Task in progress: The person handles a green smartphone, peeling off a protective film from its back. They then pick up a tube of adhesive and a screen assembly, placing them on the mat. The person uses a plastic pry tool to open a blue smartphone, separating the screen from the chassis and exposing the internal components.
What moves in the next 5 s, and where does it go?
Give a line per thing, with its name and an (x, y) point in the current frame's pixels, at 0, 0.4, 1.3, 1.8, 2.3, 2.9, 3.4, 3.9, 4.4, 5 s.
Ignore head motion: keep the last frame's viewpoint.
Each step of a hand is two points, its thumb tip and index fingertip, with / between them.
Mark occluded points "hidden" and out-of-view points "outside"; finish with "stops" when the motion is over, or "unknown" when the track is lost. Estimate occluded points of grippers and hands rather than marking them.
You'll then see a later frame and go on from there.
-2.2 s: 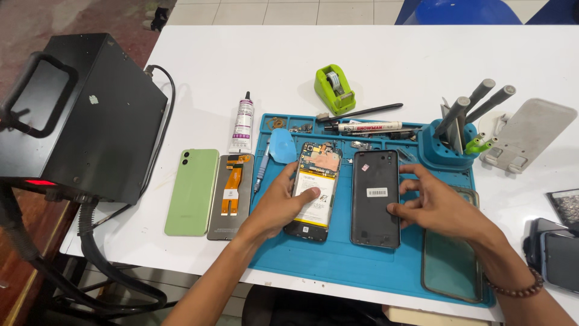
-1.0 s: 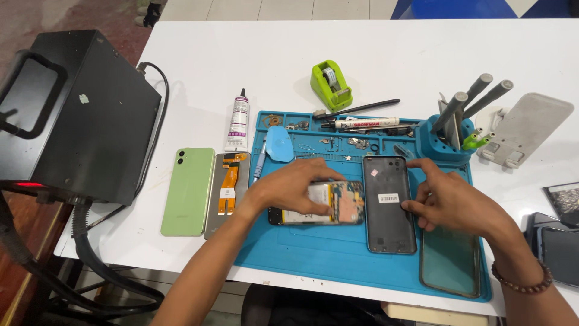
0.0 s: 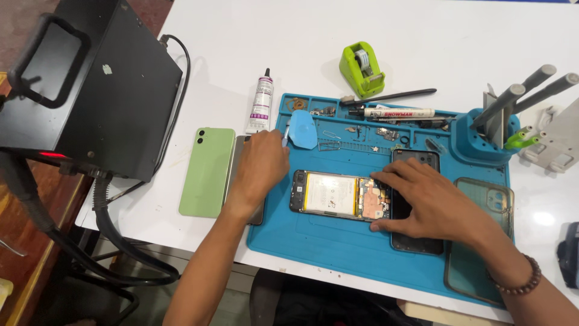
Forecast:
opened phone with exposed battery: (340, 196) (345, 198) (346, 197) (351, 192) (351, 192) (351, 192) (352, 192) (364, 204) stops
black phone back cover: (416, 202) (416, 202) (416, 202) (423, 202) (432, 192) (429, 138) stops
blue-grey precision screwdriver: (285, 139) (275, 130) (295, 146) (306, 150) (316, 148) (311, 146) (314, 150) (331, 157) (313, 151) (311, 162)
left hand: (286, 149)/(277, 149) (278, 144)/(270, 136) (308, 159)/(292, 120) (321, 165)/(313, 123) (310, 143)/(320, 126) (305, 139)/(313, 125) (307, 143)/(315, 128) (332, 169)/(338, 140) (324, 168)/(308, 123) (321, 184)/(314, 131)
right hand: (372, 232)/(375, 173) (378, 236)/(377, 171) (379, 233)/(379, 174) (411, 196)/(419, 148) (442, 147)/(436, 139) (439, 103)/(435, 89) (346, 221)/(344, 164) (357, 230)/(355, 181) (331, 189)/(334, 182) (355, 168)/(350, 154)

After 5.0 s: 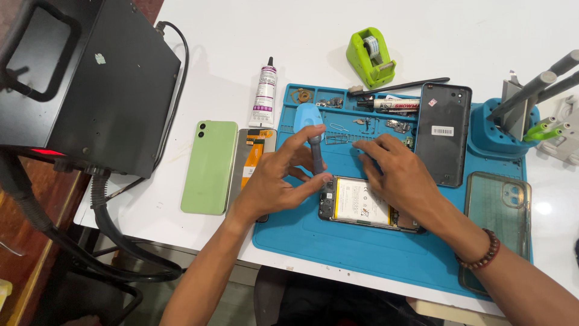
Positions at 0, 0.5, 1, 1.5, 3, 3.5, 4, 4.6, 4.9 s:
blue-grey precision screwdriver: (318, 159) (322, 172) (322, 185) (319, 185) (309, 170) (318, 180) (329, 196) (325, 206) (329, 211)
left hand: (327, 181)/(320, 125) (320, 197)/(329, 148) (321, 204)/(327, 167) (315, 201)/(319, 179) (318, 184)/(302, 135) (327, 200)/(319, 150) (330, 217)/(336, 182) (328, 217)/(333, 203) (331, 222)/(336, 209)
right hand: (362, 163)/(357, 149) (344, 190)/(340, 173) (342, 193)/(337, 178) (342, 192)/(337, 176) (372, 160)/(362, 137) (347, 209)/(331, 177) (344, 209)/(332, 182) (345, 212)/(327, 182) (344, 218)/(326, 183)

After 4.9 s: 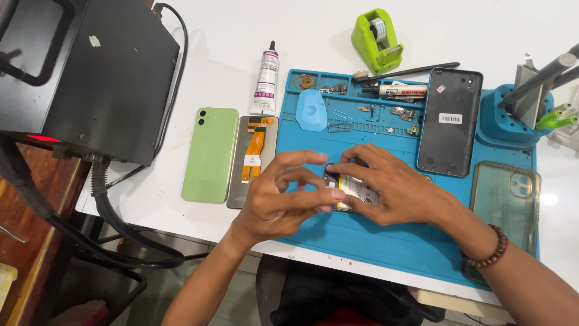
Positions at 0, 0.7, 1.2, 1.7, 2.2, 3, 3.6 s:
blue-grey precision screwdriver: (331, 200) (323, 168) (318, 112) (316, 113) (311, 119) stops
left hand: (333, 212)/(338, 198) (330, 186)/(329, 135) (328, 117)/(307, 62) (328, 121)/(307, 70) (320, 121)/(299, 78) stops
right hand: (346, 207)/(328, 171) (336, 212)/(334, 203) (341, 203)/(343, 155) (332, 215)/(337, 159) stops

